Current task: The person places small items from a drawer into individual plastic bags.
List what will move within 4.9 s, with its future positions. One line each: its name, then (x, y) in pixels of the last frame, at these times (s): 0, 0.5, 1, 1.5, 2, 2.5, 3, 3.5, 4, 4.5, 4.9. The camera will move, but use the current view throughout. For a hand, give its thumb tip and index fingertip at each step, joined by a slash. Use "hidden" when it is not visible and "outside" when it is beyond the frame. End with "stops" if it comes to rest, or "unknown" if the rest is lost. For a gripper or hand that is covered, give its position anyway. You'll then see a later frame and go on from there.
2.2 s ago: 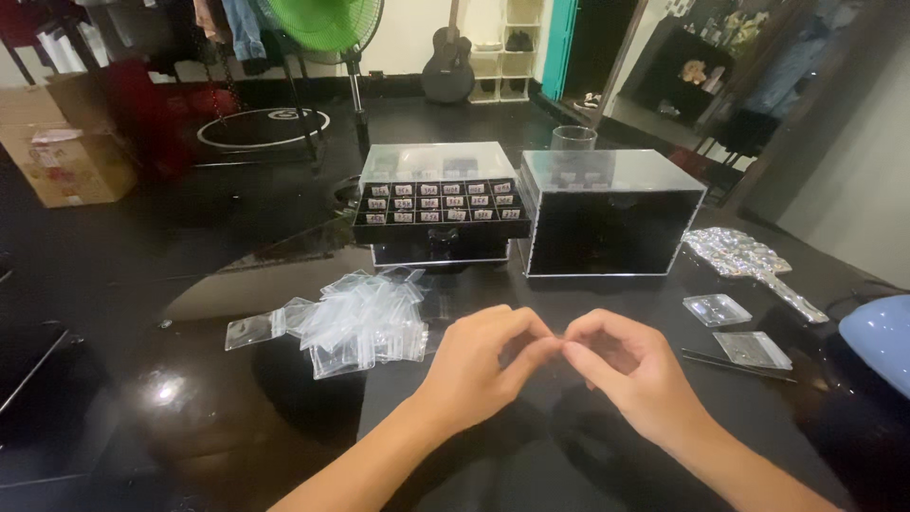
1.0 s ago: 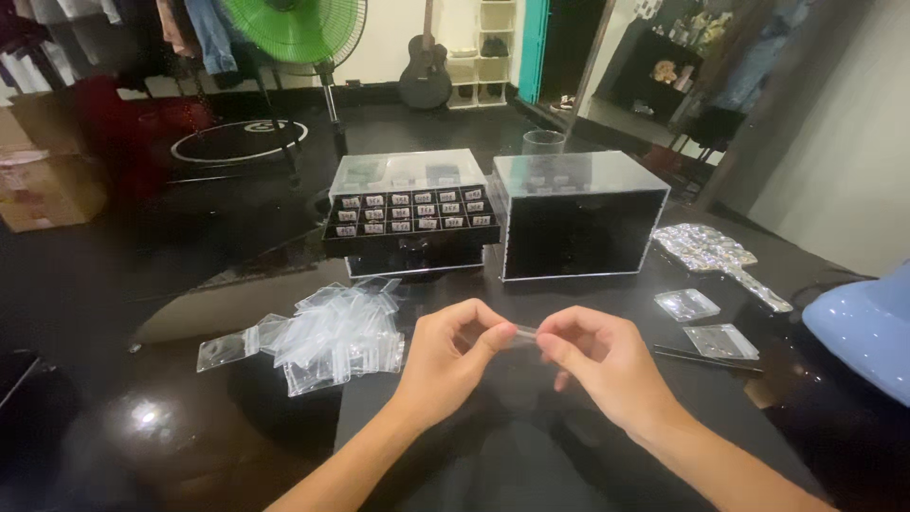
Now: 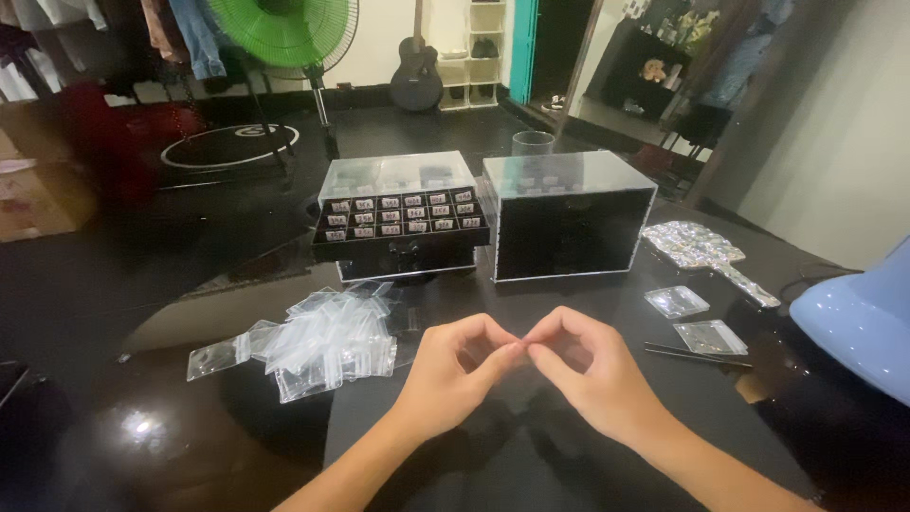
small clear zip bag: (520, 367) (644, 270) (679, 291) (673, 301) stops
small clear zip bag: hidden hidden hidden hidden hidden hidden (447, 283) (505, 362) (509, 388) (516, 394) (515, 387)
left hand: (522, 346)/(516, 361) (489, 318)/(501, 324) (491, 334)/(503, 340) (487, 336)/(501, 341) (458, 331)/(444, 332) (369, 316)/(357, 312) (417, 289)/(423, 289) (489, 345)/(509, 336) (516, 369)/(515, 366) (521, 375)/(527, 375) (545, 405)/(527, 363)
right hand: (533, 347)/(528, 355) (669, 257)/(665, 255) (692, 280)/(700, 286) (715, 266)/(712, 271) (707, 265)/(701, 270) (615, 302)/(610, 308) (552, 336)/(539, 327) (527, 362)/(521, 377) (517, 381)/(518, 387) (535, 391)/(526, 399) (525, 382)/(541, 391)

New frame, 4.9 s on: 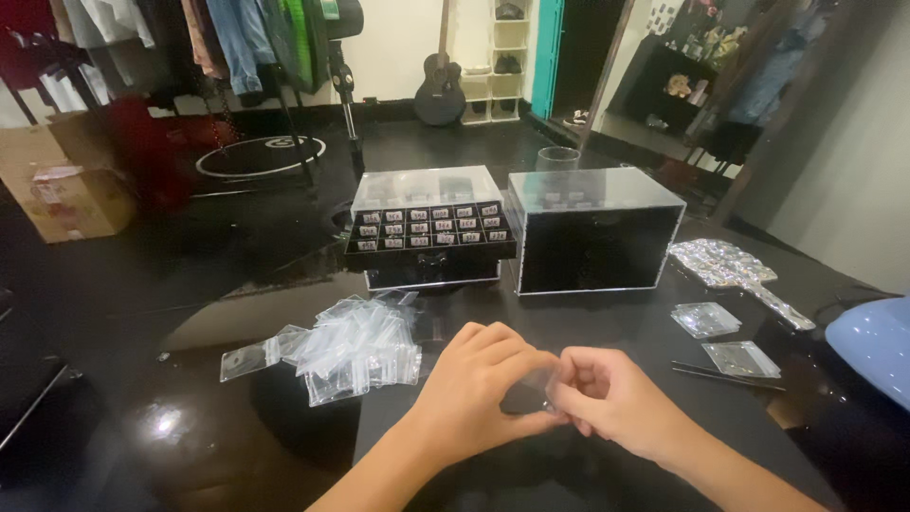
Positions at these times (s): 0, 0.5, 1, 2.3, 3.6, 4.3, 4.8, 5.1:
small clear zip bag: (540, 398) (536, 394) (461, 325) (450, 315) (537, 369) (542, 383) (541, 381) (530, 363)
left hand: (571, 417)/(553, 374) (569, 405)/(560, 379) (511, 336)/(495, 307) (502, 331)/(486, 313) (530, 351)/(528, 364) (537, 364)/(528, 382) (539, 362)/(534, 379) (519, 342)/(518, 360)
right hand: (549, 394)/(566, 404) (544, 382)/(569, 399) (544, 306)/(536, 305) (436, 209)/(442, 217) (547, 356)/(544, 354) (545, 363)/(549, 380) (546, 360)/(546, 375) (551, 347)/(549, 359)

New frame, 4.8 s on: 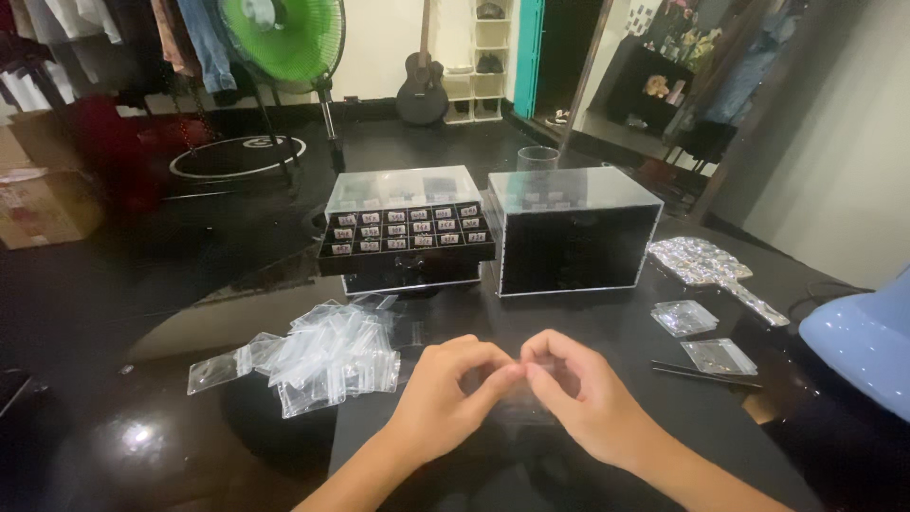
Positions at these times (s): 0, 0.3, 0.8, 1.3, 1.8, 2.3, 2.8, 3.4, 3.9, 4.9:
small clear zip bag: (520, 395) (509, 376) (516, 383) (515, 385) (542, 332) (683, 309) (685, 323) stops
small clear zip bag: hidden hidden hidden hidden hidden hidden hidden hidden (364, 313) (505, 396)
left hand: (521, 370)/(516, 388) (500, 349)/(500, 368) (512, 358)/(510, 376) (511, 355)/(502, 378) (492, 338)/(498, 311) (487, 360)/(500, 354) (382, 317)/(364, 297) (337, 330)/(335, 319) (352, 308)/(356, 308) (513, 368)/(514, 360)
right hand: (528, 367)/(529, 382) (534, 353)/(532, 365) (532, 364)/(533, 375) (522, 361)/(521, 375) (563, 318)/(557, 326) (700, 296)/(701, 295) (696, 287)/(695, 295) (591, 326)/(589, 323) (560, 349)/(556, 355) (527, 357)/(509, 384)

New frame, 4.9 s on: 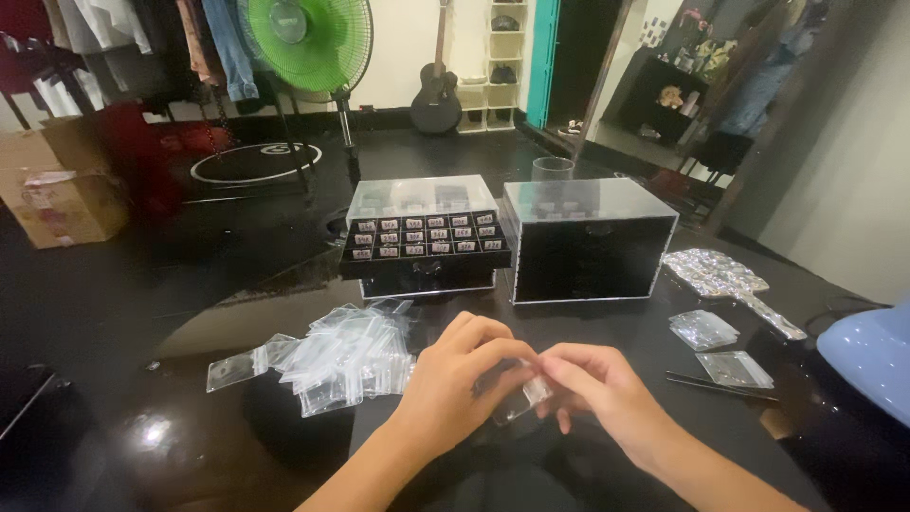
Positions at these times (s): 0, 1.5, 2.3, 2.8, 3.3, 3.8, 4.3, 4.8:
small clear zip bag: (522, 398) (539, 397) (527, 382) (439, 314) (449, 326) (455, 331) (455, 331) (462, 321)
left hand: (531, 371)/(532, 363) (559, 406)/(551, 380) (548, 391)/(542, 362) (468, 307)/(448, 294) (477, 321)/(462, 310) (483, 325)/(470, 316) (482, 327)/(471, 316) (489, 323)/(486, 308)
right hand: (544, 361)/(526, 387) (533, 390)/(558, 394) (535, 373)/(535, 379) (454, 228)/(454, 233) (441, 246)/(440, 251) (442, 244)/(439, 254) (440, 241)/(443, 250) (467, 240)/(476, 251)

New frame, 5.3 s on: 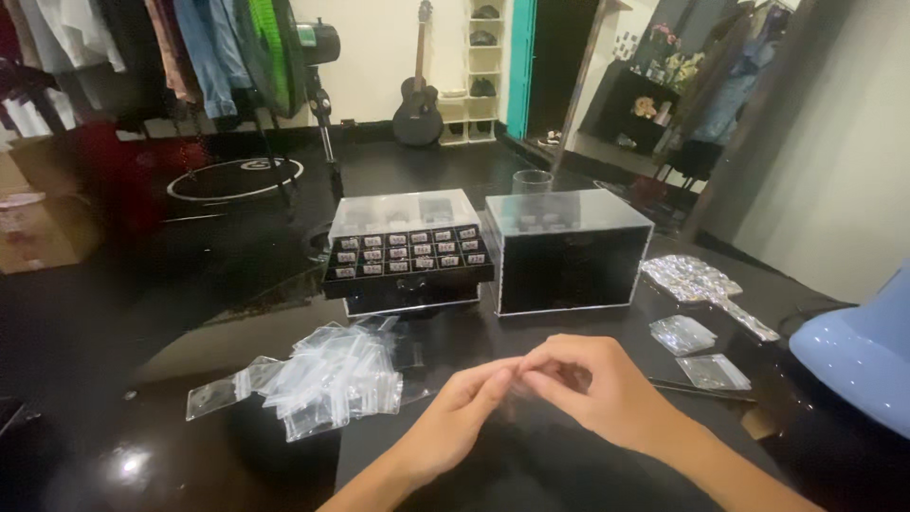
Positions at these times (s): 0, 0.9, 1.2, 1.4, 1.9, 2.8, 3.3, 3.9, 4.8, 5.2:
small clear zip bag: (515, 391) (523, 394) (520, 398) (517, 400) (519, 406) (518, 401) (517, 403) (517, 406) (518, 415) (605, 316)
left hand: (511, 371)/(546, 372) (509, 372)/(510, 381) (509, 373)/(504, 381) (508, 373)/(505, 384) (509, 378)/(507, 386) (507, 384)/(504, 394) (506, 375)/(508, 384) (506, 380)/(510, 388) (518, 385)/(508, 408) (498, 383)/(504, 367)
right hand: (527, 377)/(518, 383) (539, 371)/(535, 378) (536, 374)/(537, 385) (533, 378)/(532, 389) (527, 382)/(523, 385) (526, 387)/(529, 395) (526, 379)/(527, 383) (533, 380)/(528, 380) (525, 393)/(525, 401) (627, 301)/(626, 303)

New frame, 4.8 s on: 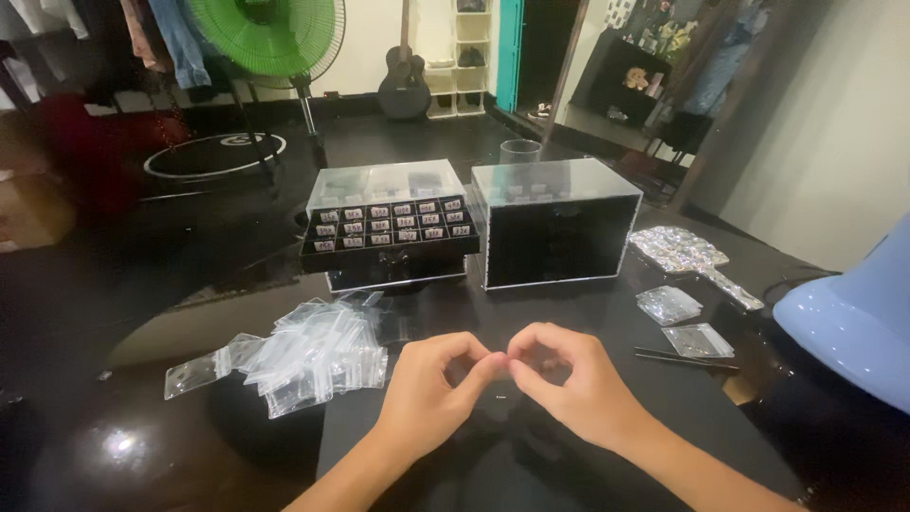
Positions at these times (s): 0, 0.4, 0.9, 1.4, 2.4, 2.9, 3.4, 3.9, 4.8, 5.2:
small clear zip bag: (502, 385) (592, 286) (666, 297) (666, 300) (666, 307) stops
small clear zip bag: hidden hidden hidden hidden (345, 315) (454, 353) (528, 366) (531, 381) (500, 344) (507, 358)
left hand: (504, 357)/(494, 380) (483, 356)/(490, 340) (485, 362)/(495, 359) (446, 322)/(446, 330) (325, 320)/(336, 321) (458, 317)/(474, 300) (513, 345)/(519, 322) (518, 352)/(512, 352) (507, 341)/(513, 349) (516, 354)/(527, 340)
right hand: (511, 365)/(510, 373) (614, 272)/(613, 274) (681, 290)/(687, 293) (635, 286)/(631, 280) (525, 390)/(517, 389) (537, 355)/(503, 343) (530, 345)/(526, 355) (523, 351)/(521, 339) (528, 349)/(523, 353) (528, 343)/(522, 360)

